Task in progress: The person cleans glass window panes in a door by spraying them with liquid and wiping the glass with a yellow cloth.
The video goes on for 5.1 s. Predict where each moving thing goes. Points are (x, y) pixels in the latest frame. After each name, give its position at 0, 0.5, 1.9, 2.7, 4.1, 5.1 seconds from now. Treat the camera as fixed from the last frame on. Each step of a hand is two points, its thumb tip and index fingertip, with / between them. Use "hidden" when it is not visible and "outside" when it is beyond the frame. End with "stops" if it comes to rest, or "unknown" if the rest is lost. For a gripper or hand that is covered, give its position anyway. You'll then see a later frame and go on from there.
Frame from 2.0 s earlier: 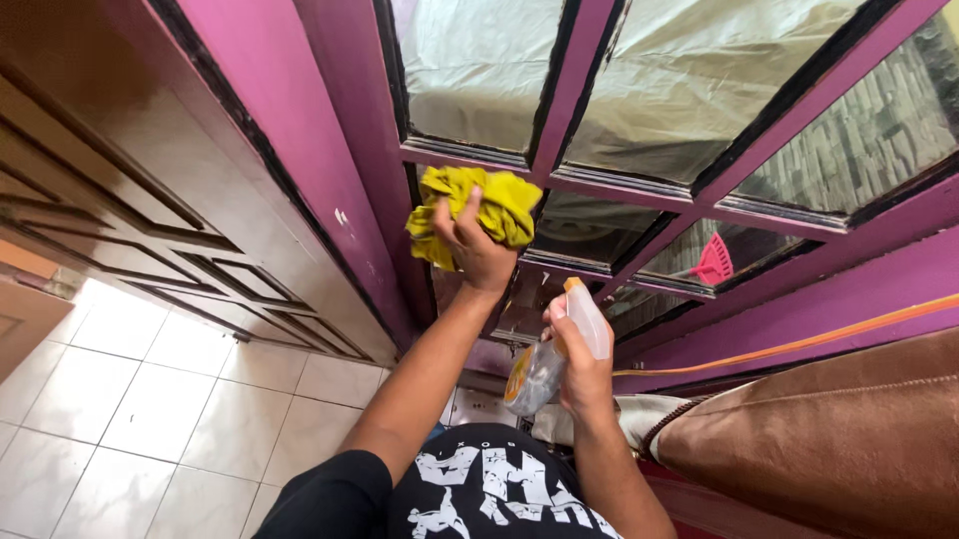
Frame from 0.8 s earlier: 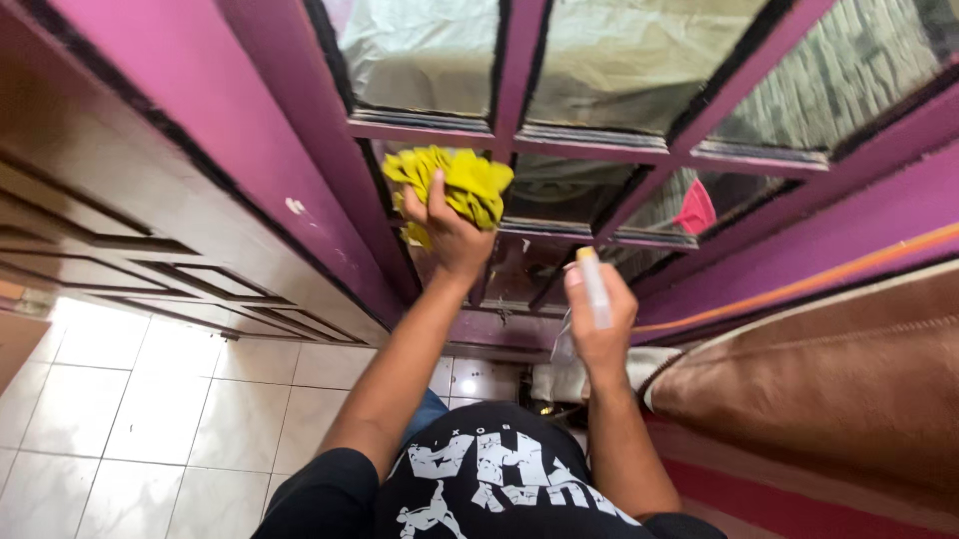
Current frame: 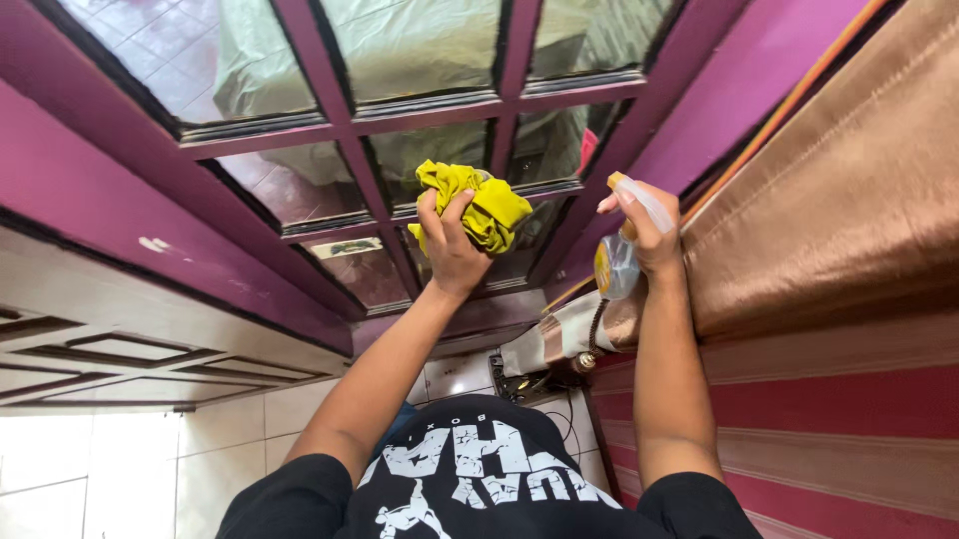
yellow cloth: (474, 208) (480, 204) (528, 189) (558, 142) (520, 199) (527, 196)
left hand: (501, 221)/(462, 192) (509, 213)/(470, 186) (555, 192)/(567, 165) (598, 150)/(619, 123) (542, 205)/(561, 186) (543, 206)/(557, 178)
right hand: (627, 195)/(609, 190) (629, 193)/(609, 210) (668, 167)/(630, 173) (677, 172)/(640, 168) (648, 184)/(627, 177) (634, 187)/(615, 185)

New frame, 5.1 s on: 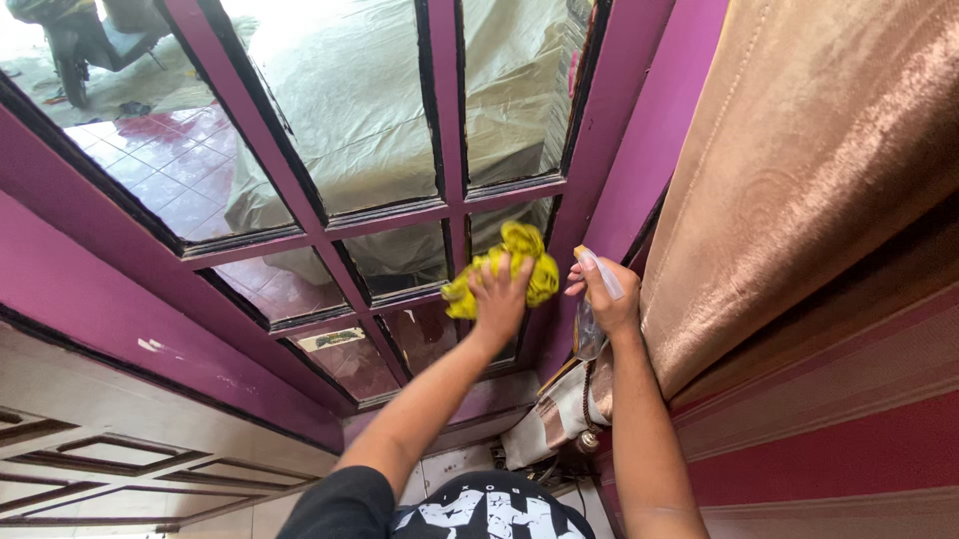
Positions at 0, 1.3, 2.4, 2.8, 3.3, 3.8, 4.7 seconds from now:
yellow cloth: (503, 273) (504, 271) (507, 290) (430, 363) (348, 390) (336, 402) (280, 428)
clear spray bottle with orange nozzle: (593, 304) (574, 308) (577, 329) (529, 342) (442, 383) (357, 461) (333, 430)
left hand: (518, 281)/(528, 256) (520, 278)/(534, 261) (521, 301)/(537, 282) (438, 391)/(430, 351) (362, 406)/(329, 377) (341, 432)/(323, 397) (284, 434)/(263, 408)
right hand: (590, 261)/(577, 260) (558, 294)/(562, 275) (573, 296)/(566, 282) (529, 306)/(519, 303) (432, 345)/(430, 331) (343, 428)/(354, 403) (309, 405)/(323, 405)

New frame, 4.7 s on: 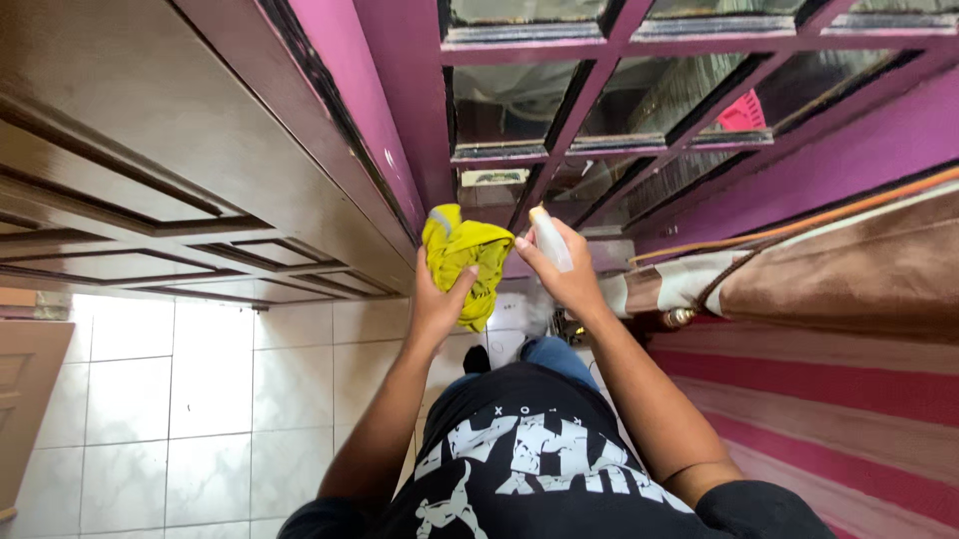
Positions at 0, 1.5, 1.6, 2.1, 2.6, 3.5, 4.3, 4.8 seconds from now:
yellow cloth: (466, 260) (501, 138) (507, 161) (508, 147) (505, 116) (499, 167) (519, 129) (506, 164)
clear spray bottle with orange nozzle: (545, 273) (608, 198) (610, 200) (610, 229) (583, 224) (581, 232) (584, 234) (586, 239)
left hand: (476, 267)/(440, 236) (530, 150)/(530, 127) (530, 165)/(541, 149) (543, 160)/(544, 151) (539, 123)/(545, 122) (521, 178)/(537, 167) (521, 159)/(543, 129) (522, 175)/(544, 154)
right hand: (521, 241)/(530, 244) (605, 162)/(595, 163) (608, 165)/(597, 167) (607, 194)/(595, 194) (555, 191)/(568, 175) (560, 201)/(566, 190) (565, 212)/(575, 200) (564, 212)/(575, 198)

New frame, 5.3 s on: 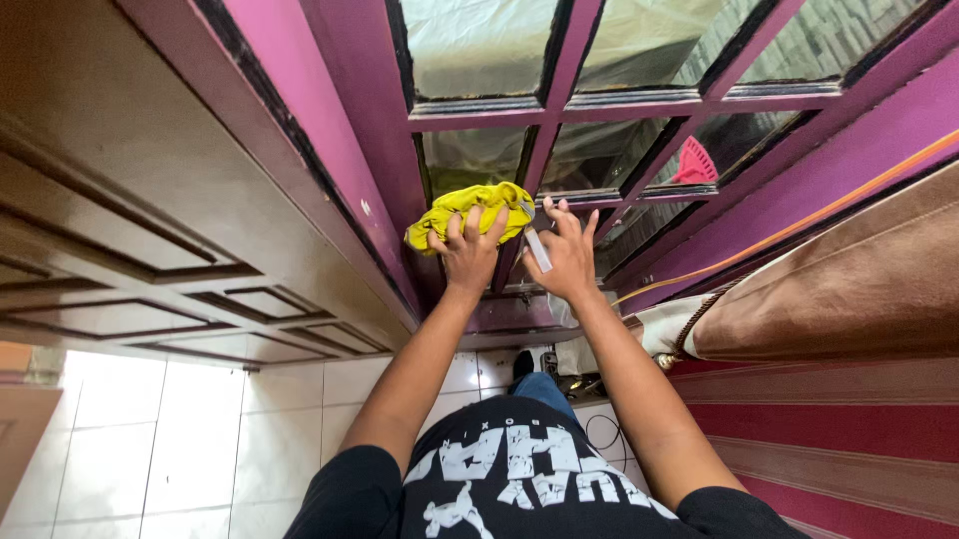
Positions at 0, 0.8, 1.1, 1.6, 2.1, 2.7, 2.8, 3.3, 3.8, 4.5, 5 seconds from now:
yellow cloth: (470, 216) (476, 177) (473, 214) (477, 214) (474, 219) (472, 219) (471, 213) (484, 206) (486, 214) (491, 215) (494, 190)
left hand: (491, 223)/(505, 208) (497, 183)/(507, 166) (499, 213)/(504, 200) (498, 217)/(507, 197) (497, 224)/(503, 201) (499, 220)/(503, 208) (503, 214)/(504, 201) (513, 214)/(511, 191) (505, 216)/(517, 200) (517, 218)/(520, 203) (522, 194)/(530, 180)

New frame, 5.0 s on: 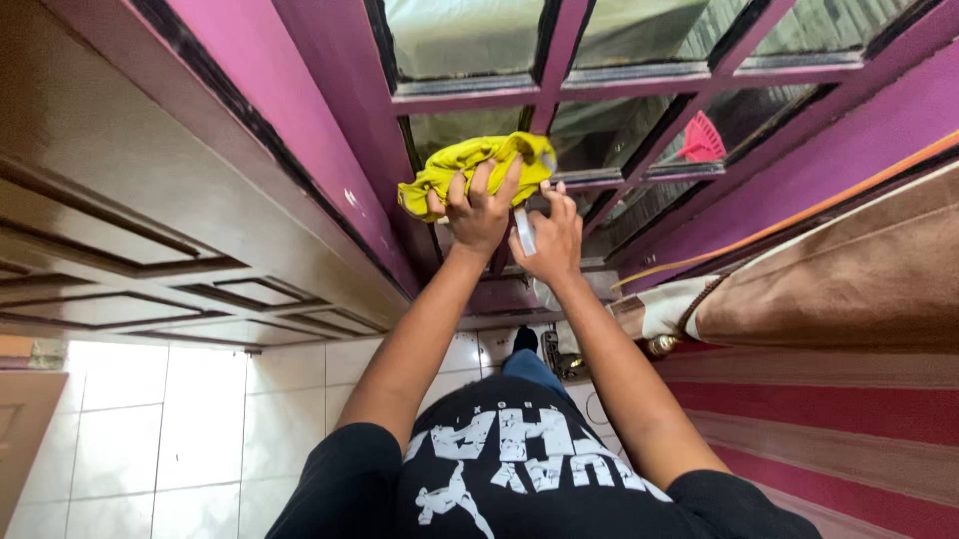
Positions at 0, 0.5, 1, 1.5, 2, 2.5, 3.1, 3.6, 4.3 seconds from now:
yellow cloth: (478, 174) (473, 135) (489, 157) (464, 190) (491, 152) (453, 166) (459, 136) (520, 127) (522, 157)
left hand: (508, 179)/(516, 164) (517, 149)/(512, 127) (532, 167)/(526, 148) (493, 200)/(498, 190) (533, 168)/(538, 152) (464, 173)/(474, 158) (479, 152)/(456, 136) (527, 148)/(508, 118) (539, 173)/(521, 152)

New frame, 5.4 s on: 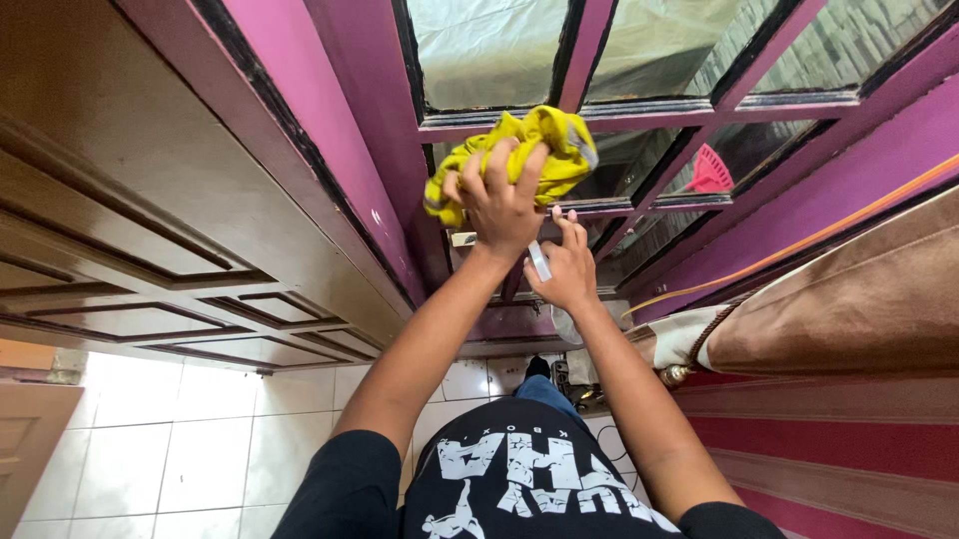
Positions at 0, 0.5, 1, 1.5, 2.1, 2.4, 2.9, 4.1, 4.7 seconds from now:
yellow cloth: (512, 162) (511, 191) (495, 225) (513, 185) (520, 172) (495, 223) (506, 186) (459, 227) (459, 215)
left hand: (536, 177)/(540, 151) (528, 199)/(537, 179) (516, 228)/(526, 214) (528, 196)/(541, 177) (536, 190)/(544, 169) (511, 228)/(522, 210) (524, 194)/(536, 175) (470, 227)/(451, 217) (485, 211)/(463, 204)

